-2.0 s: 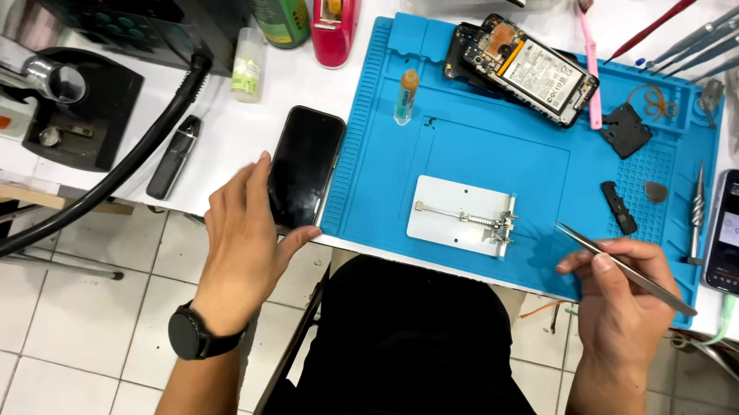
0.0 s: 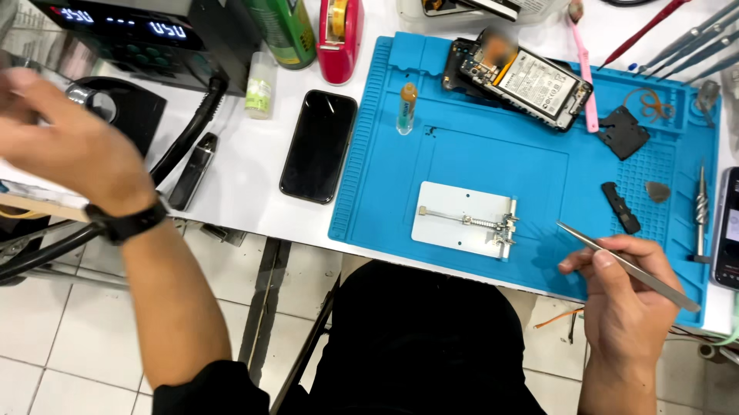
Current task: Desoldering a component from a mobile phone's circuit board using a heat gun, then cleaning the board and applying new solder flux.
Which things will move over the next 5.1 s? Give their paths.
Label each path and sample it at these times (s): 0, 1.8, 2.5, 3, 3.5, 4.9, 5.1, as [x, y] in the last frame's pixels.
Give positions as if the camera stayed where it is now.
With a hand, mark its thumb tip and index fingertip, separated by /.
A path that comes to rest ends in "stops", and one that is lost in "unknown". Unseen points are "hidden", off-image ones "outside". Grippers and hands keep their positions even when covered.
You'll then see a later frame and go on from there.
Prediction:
metal tweezers: [628, 266] [627, 275] [631, 246] [629, 249] [629, 256] stops
hot air gun with teal ring: hidden [301, 212] [542, 148] [562, 149] [570, 138] stops
left hand: [11, 76]/[24, 75] [271, 269]/[211, 259] [592, 166]/[578, 144] [592, 187]/[599, 146] [619, 167]/[599, 139] [614, 168]/[598, 140] [605, 170]/[598, 134]
right hand: [602, 251]/[600, 244] [593, 251]/[591, 237] [630, 244]/[614, 234] [619, 241]/[617, 240] [608, 238]/[619, 243] [607, 238]/[615, 240] [607, 238]/[614, 241]

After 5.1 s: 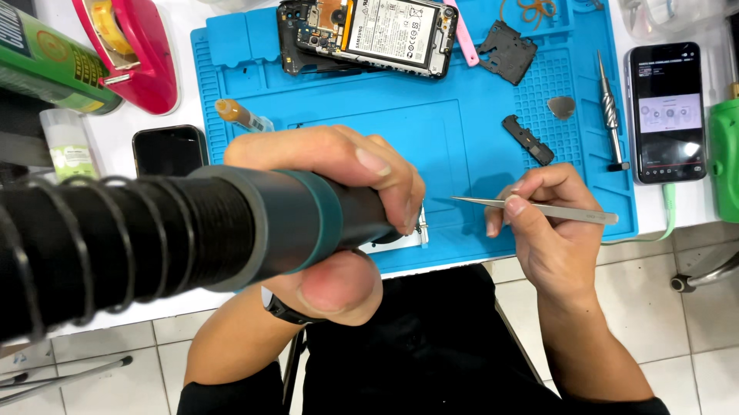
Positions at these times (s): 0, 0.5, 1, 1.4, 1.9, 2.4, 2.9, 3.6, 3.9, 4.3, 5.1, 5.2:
metal tweezers: [536, 209] [536, 209] [535, 209] [541, 190] [536, 162] [530, 169] [518, 177] [512, 186] stops
hot air gun with teal ring: [306, 220] [309, 222] [321, 217] [327, 212] [330, 224] [327, 222] [325, 228] [329, 222] stops
left hand: [340, 290]/[374, 170] [339, 293]/[370, 169] [360, 279]/[383, 165] [359, 273]/[383, 165] [367, 284]/[392, 172] [364, 283]/[390, 172] [360, 291]/[391, 172] [365, 284]/[390, 169] [366, 280]/[392, 171] [368, 281]/[391, 168] [370, 289]/[396, 171] [365, 284]/[392, 170]
right hand: [509, 197]/[519, 195] [510, 197]/[519, 195] [510, 195]/[517, 194] [513, 198]/[512, 170] [521, 213]/[534, 148] [517, 191]/[531, 166] [525, 190]/[520, 161] [519, 193]/[514, 166] stops

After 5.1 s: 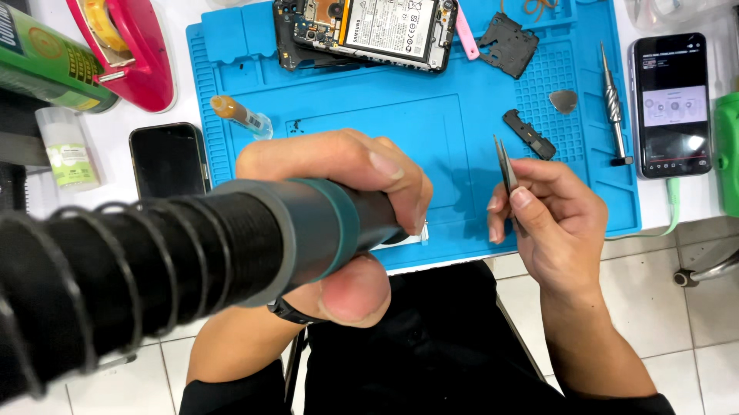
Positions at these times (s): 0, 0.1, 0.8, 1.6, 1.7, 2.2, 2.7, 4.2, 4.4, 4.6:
metal tweezers: [510, 186] [510, 186] [507, 187] [507, 187] [507, 187] [508, 187] [507, 189] [484, 221] stops
hot air gun with teal ring: [326, 229] [325, 224] [324, 218] [327, 212] [330, 221] [327, 218] [322, 222] [316, 266] [317, 266] [327, 255]
left hand: [364, 294]/[392, 170] [358, 289]/[388, 169] [356, 285]/[380, 167] [360, 277]/[387, 161] [367, 284]/[392, 167] [363, 283]/[388, 169] [357, 291]/[386, 169] [373, 268]/[399, 197] [381, 285]/[403, 199] [387, 326]/[401, 191]
right hand: [518, 192]/[512, 167] [519, 193]/[512, 167] [517, 195]/[507, 169] [516, 195]/[508, 169] [516, 195]/[508, 169] [516, 195]/[508, 169] [516, 196]/[508, 170] [464, 221]/[456, 218] stops

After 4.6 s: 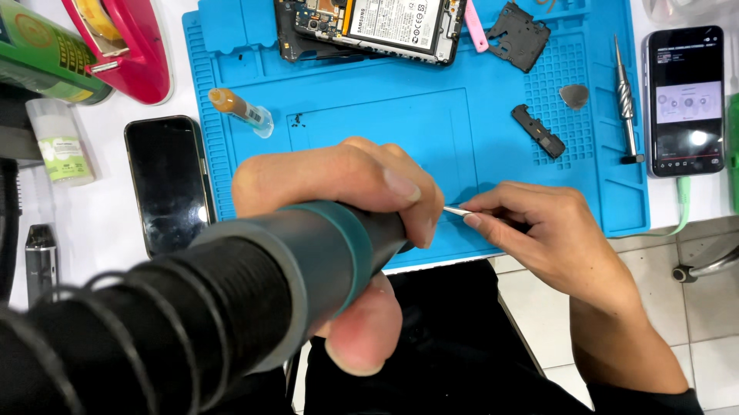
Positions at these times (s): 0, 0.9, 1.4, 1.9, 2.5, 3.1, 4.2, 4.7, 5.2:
hot air gun with teal ring: [333, 261] [325, 265] [329, 259] [332, 250] [337, 248] [328, 246] [331, 259] [329, 257] [334, 261]
left hand: [398, 337]/[414, 192] [396, 300]/[412, 193] [390, 297]/[415, 188] [393, 327]/[411, 180] [397, 311]/[418, 182] [388, 310]/[411, 178] [382, 332]/[412, 189] [393, 321]/[415, 196] [393, 335]/[418, 194]
right hand: [469, 218]/[460, 217] [470, 219]/[465, 218] [470, 218]/[465, 219] [471, 217]/[466, 221] [471, 217]/[466, 220] [472, 217]/[467, 219] [471, 217]/[467, 220] [478, 221]/[474, 223] [489, 229]/[488, 225]

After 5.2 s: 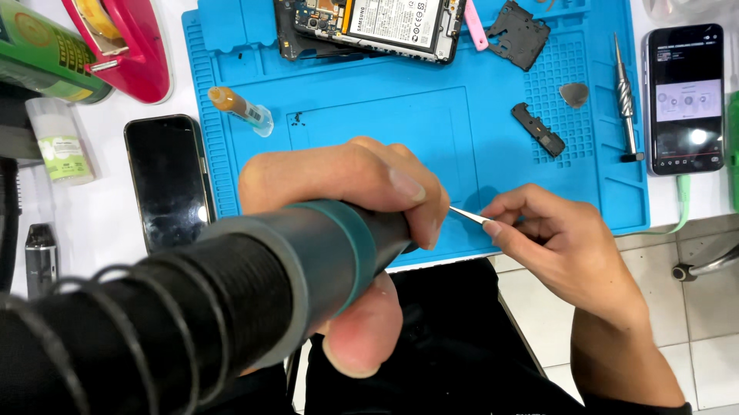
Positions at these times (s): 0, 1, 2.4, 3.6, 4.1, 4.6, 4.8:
hot air gun with teal ring: [336, 259] [335, 264] [326, 264] [331, 265] [309, 272] [294, 274] [290, 270]
left hand: [395, 333]/[420, 192] [399, 307]/[417, 191] [401, 308]/[416, 194] [394, 289]/[419, 196] [361, 241]/[406, 204] [353, 257]/[393, 195] [386, 319]/[384, 183]
right hand: [490, 228]/[488, 224] [476, 227]/[478, 225] stops

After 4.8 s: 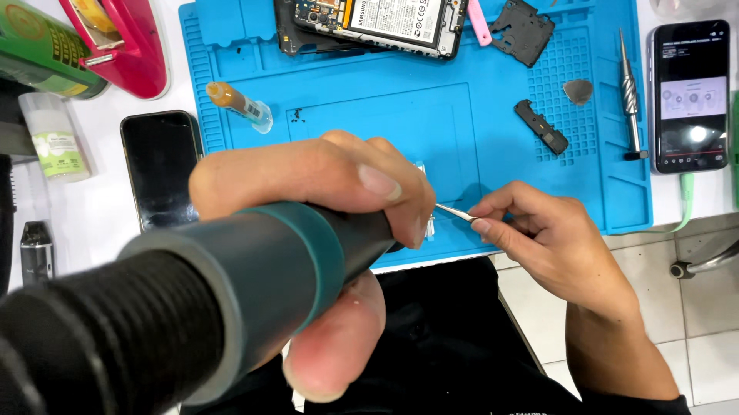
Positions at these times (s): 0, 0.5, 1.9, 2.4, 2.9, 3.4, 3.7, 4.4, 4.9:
metal tweezers: [490, 224] [491, 224] [520, 199] [518, 199] [508, 206] [502, 209] [503, 192] [503, 191] [511, 181]
hot air gun with teal ring: [293, 272] [260, 302] hidden hidden hidden hidden hidden hidden hidden
tiny metal connector component: hidden hidden [487, 161] [484, 162] [462, 174] [450, 190] [453, 164] [455, 161] [472, 141]
left hand: [393, 322]/[390, 181] [325, 243]/[377, 212] unknown
right hand: [478, 226]/[477, 221] [479, 227]/[475, 220] [531, 201]/[532, 191] [526, 199]/[529, 191] [511, 211]/[517, 201] [499, 218]/[505, 198] [496, 198]/[513, 193] [500, 191]/[508, 195] [507, 188]/[525, 190]

